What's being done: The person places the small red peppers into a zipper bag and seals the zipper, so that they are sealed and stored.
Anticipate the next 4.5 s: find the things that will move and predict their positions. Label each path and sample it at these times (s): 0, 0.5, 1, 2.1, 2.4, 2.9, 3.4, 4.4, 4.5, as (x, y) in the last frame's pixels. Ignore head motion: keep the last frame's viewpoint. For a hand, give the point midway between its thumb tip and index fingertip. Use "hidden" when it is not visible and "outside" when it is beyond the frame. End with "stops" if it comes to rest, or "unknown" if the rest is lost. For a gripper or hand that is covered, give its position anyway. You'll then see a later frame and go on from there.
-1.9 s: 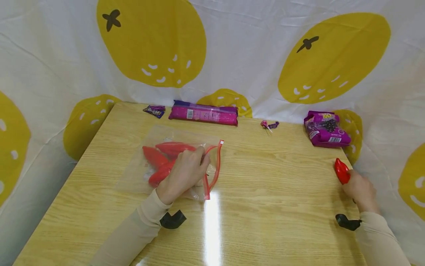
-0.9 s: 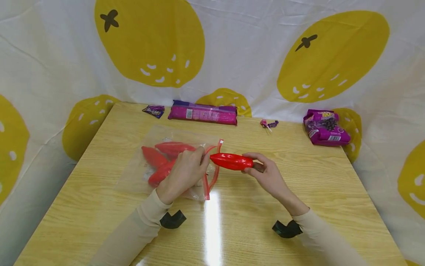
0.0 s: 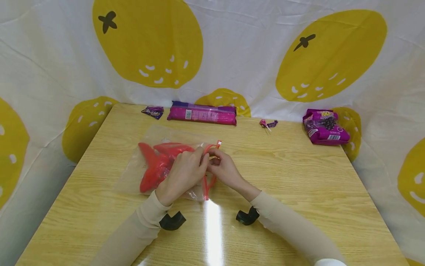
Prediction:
clear Toy Story zipper bag: (170, 164) (168, 164) (168, 164) (169, 165) (177, 167) (203, 180) (224, 172) (227, 161) (226, 164)
left hand: (205, 157) (204, 155) (204, 159) (205, 161) (211, 170) (210, 183) (202, 191) (178, 134) (175, 133)
right hand: (202, 160) (205, 155) (198, 168) (217, 163) (230, 164) (246, 170) (267, 152) (274, 141) (274, 144)

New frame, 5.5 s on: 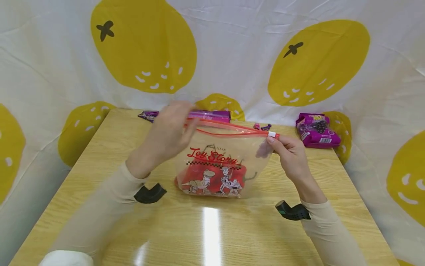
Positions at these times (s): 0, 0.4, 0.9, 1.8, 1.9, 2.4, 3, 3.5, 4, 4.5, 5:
clear Toy Story zipper bag: (218, 158) (218, 160) (219, 160) (221, 160) (220, 160) (219, 160) (221, 160) (221, 160) (218, 162) (218, 170) (209, 157)
left hand: (200, 116) (270, 140) (272, 143) (236, 130) (237, 130) (227, 132) (191, 126) (175, 124) (182, 129) (181, 136) (187, 149)
right hand: (267, 144) (265, 146) (274, 144) (280, 140) (277, 139) (270, 140) (274, 139) (274, 136) (249, 136) (231, 142) (248, 128)

